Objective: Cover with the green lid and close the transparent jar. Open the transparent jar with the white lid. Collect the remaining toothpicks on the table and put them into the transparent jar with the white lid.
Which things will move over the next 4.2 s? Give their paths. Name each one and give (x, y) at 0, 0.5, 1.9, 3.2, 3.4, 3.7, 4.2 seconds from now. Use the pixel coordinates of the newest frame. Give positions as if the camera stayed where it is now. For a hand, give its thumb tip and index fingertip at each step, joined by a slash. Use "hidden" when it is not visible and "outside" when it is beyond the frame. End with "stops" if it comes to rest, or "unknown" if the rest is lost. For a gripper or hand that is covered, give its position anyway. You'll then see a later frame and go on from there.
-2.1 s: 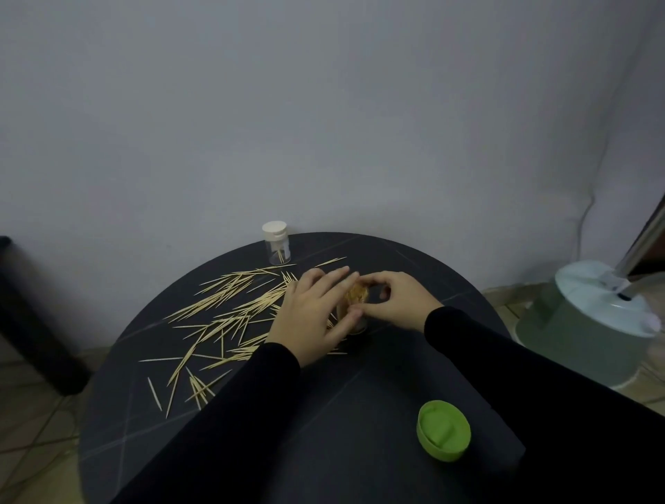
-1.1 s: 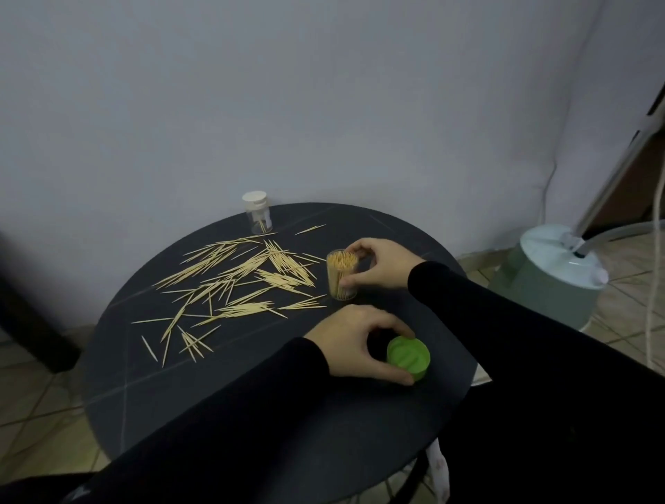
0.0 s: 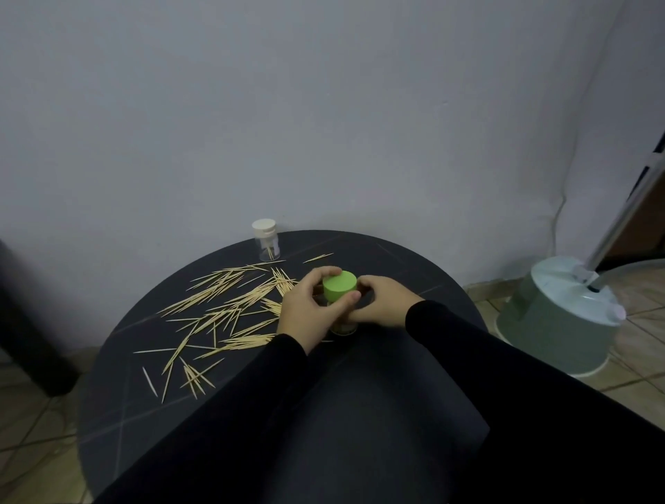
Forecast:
green lid: (340, 286) (342, 289) (292, 222) stops
transparent jar for the green lid: (343, 317) (343, 318) (294, 241) stops
transparent jar for the white lid: (268, 246) (268, 246) (270, 238) (317, 349) stops
white lid: (264, 227) (264, 227) (266, 219) (353, 322) stops
left hand: (358, 295)/(343, 270) (360, 304)/(348, 278) (279, 234)/(259, 209) (297, 365)/(313, 314) (272, 341)/(278, 312) (273, 333)/(270, 313) (279, 307)/(277, 306)
right hand: (338, 313)/(344, 291) (339, 317)/(343, 290) (284, 237)/(306, 210) (328, 327)/(326, 295) (310, 321)/(304, 310) (302, 333)/(296, 328) (300, 305)/(294, 299)

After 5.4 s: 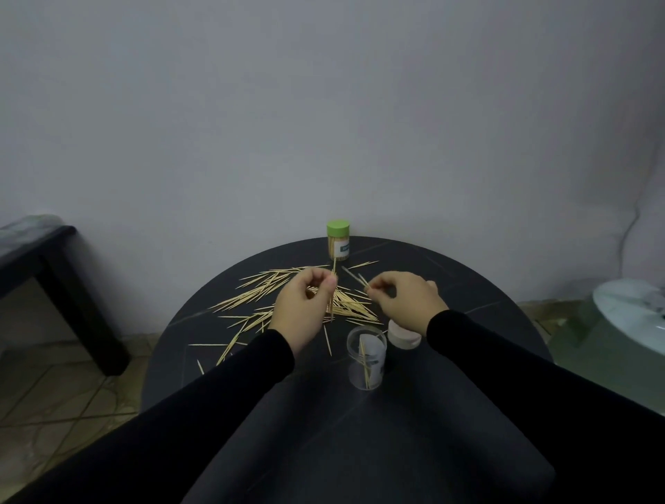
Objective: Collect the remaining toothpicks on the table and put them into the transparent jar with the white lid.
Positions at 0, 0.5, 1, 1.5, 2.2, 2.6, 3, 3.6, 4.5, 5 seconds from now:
bunch of toothpicks: (332, 285) (359, 320) (359, 328) (364, 368) hidden hidden hidden hidden hidden hidden
bunch of toothpicks: (363, 282) (365, 303) (363, 300) hidden hidden hidden hidden hidden hidden hidden
bunch of toothpicks: hidden hidden hidden hidden hidden (328, 307) (328, 310) (326, 307) (358, 320) hidden
bunch of toothpicks: hidden hidden hidden hidden hidden (348, 309) (357, 307) (367, 303) (366, 310) hidden
left hand: (333, 275)/(337, 277) (358, 307)/(364, 305) (358, 322)/(362, 316) (341, 310)/(348, 294) (326, 318)/(328, 312) (326, 306)/(331, 295) (328, 303)/(325, 299) (330, 305)/(330, 304) (355, 332)/(361, 320) (349, 314)/(358, 313)
right hand: (367, 284)/(364, 286) (362, 317)/(358, 312) (362, 311)/(361, 306) (370, 318)/(362, 311) (351, 314)/(347, 310) (351, 305)/(344, 296) (359, 300)/(355, 297) (370, 300)/(368, 299) (361, 321)/(356, 311) (369, 299)/(364, 298)

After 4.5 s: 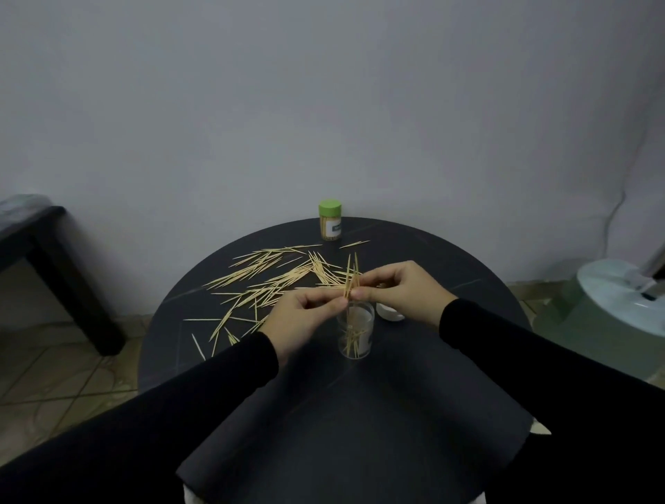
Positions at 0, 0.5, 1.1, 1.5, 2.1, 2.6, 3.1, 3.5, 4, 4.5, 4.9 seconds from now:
bunch of toothpicks: hidden hidden (310, 292) (326, 286) (319, 289) (327, 261) (347, 292) hidden hidden hidden hidden
bunch of toothpicks: hidden hidden (350, 287) (343, 286) (354, 285) (350, 264) (358, 270) hidden hidden hidden hidden
bunch of toothpicks: hidden hidden hidden hidden hidden hidden hidden hidden (326, 291) (329, 292) (323, 273)
bunch of toothpicks: hidden hidden hidden hidden hidden hidden hidden hidden (352, 289) (350, 289) (349, 264)
left hand: (344, 303)/(351, 293) (338, 286)/(347, 286) (319, 308)/(319, 283) (327, 281)/(325, 279) (321, 277)/(319, 273) (326, 245)/(332, 243) (344, 279)/(352, 275) (330, 276)/(342, 274) (331, 291)/(330, 272) (328, 287)/(328, 277) (322, 268)/(325, 267)
right hand: (350, 293)/(345, 284) (358, 273)/(353, 273) (353, 291)/(347, 268) (347, 281)/(345, 278) (356, 277)/(358, 283) (361, 264)/(354, 261) (355, 277)/(345, 270) (357, 287)/(347, 282) (355, 288)/(346, 276) (353, 282)/(350, 282) (351, 257)/(348, 259)

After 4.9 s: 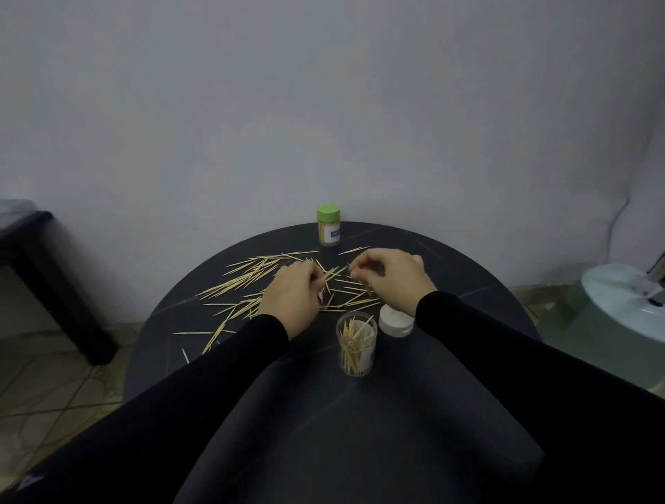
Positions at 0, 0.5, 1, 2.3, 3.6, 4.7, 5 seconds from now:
bunch of toothpicks: (322, 283) (345, 290) hidden hidden hidden hidden hidden
bunch of toothpicks: (349, 273) (355, 305) hidden hidden hidden hidden hidden
bunch of toothpicks: hidden hidden hidden (318, 280) (317, 298) (324, 254) (334, 259)
bunch of toothpicks: hidden hidden hidden (352, 285) (343, 295) (354, 253) (359, 253)
left hand: (320, 278)/(324, 276) (346, 292)/(352, 290) (350, 318)/(350, 297) (315, 269)/(319, 257) (314, 291)/(323, 276) (321, 259)/(324, 254) (334, 260)/(342, 255)
right hand: (351, 267)/(348, 268) (346, 297)/(346, 290) (357, 355)/(349, 303) (362, 285)/(354, 278) (347, 291)/(342, 287) (350, 253)/(344, 255) (355, 250)/(346, 247)

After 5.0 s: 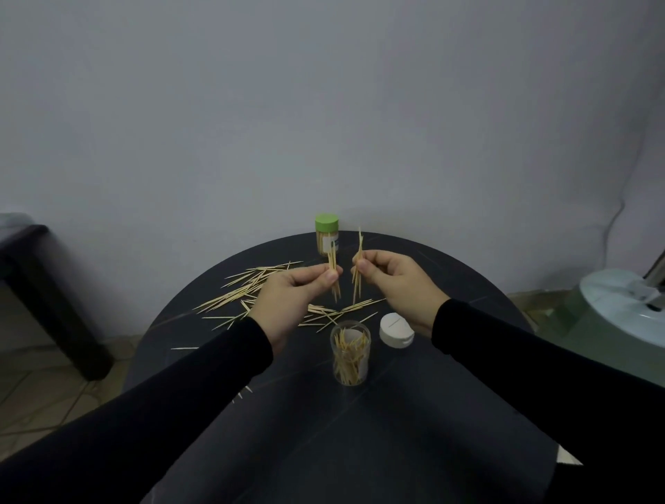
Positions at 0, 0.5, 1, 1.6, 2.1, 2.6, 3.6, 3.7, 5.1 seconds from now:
bunch of toothpicks: (334, 272) (340, 328) hidden hidden hidden hidden hidden hidden hidden
bunch of toothpicks: (359, 266) (351, 324) hidden hidden hidden hidden hidden hidden hidden
bunch of toothpicks: hidden hidden hidden hidden hidden (326, 314) (332, 292) (332, 285) hidden
bunch of toothpicks: hidden hidden hidden hidden hidden (352, 309) (341, 280) (342, 274) hidden
left hand: (334, 273)/(341, 267) (340, 337)/(345, 323) (346, 348)/(357, 321) (359, 332)/(351, 334) (333, 293)/(347, 291) (326, 313)/(333, 297) (328, 287)/(331, 284) (327, 281)/(331, 279) (359, 343)/(365, 308)
right hand: (355, 263)/(346, 260) (350, 328)/(343, 321) (353, 363)/(341, 328) (354, 361)/(341, 329) (377, 345)/(353, 322) (347, 317)/(337, 300) (347, 276)/(343, 278) (349, 270)/(344, 275) (348, 359)/(339, 325)

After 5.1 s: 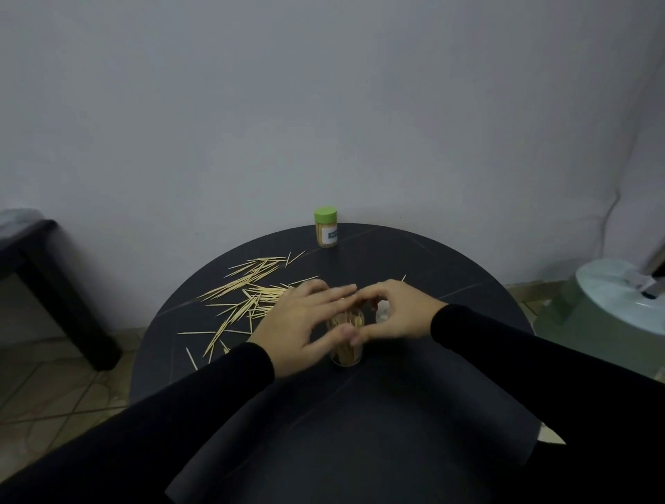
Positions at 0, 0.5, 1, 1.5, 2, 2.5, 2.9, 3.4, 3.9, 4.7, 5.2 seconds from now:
bunch of toothpicks: hidden hidden hidden (308, 299) (326, 300) (332, 303) (326, 289) (332, 267) (343, 323) hidden hidden
bunch of toothpicks: hidden (364, 292) (364, 292) (356, 297) (355, 297) (359, 296) (351, 295) (344, 285) (350, 318) hidden hidden
left hand: (354, 321)/(360, 291) (324, 283)/(331, 276) (339, 294)/(338, 292) (312, 301)/(314, 286) (328, 297)/(329, 290) (328, 296)/(327, 283) (320, 293)/(325, 282) (333, 269)/(348, 266) (334, 313)/(340, 294) (335, 326)/(345, 302) (269, 268)/(260, 260)
right hand: (344, 338)/(336, 308) (384, 289)/(356, 278) (393, 272)/(394, 275) (361, 288)/(355, 289) (361, 294)/(359, 288) (356, 291)/(358, 282) (352, 296)/(362, 290) (338, 279)/(327, 280) (345, 327)/(339, 299) (337, 344)/(327, 296) (301, 259)/(292, 251)

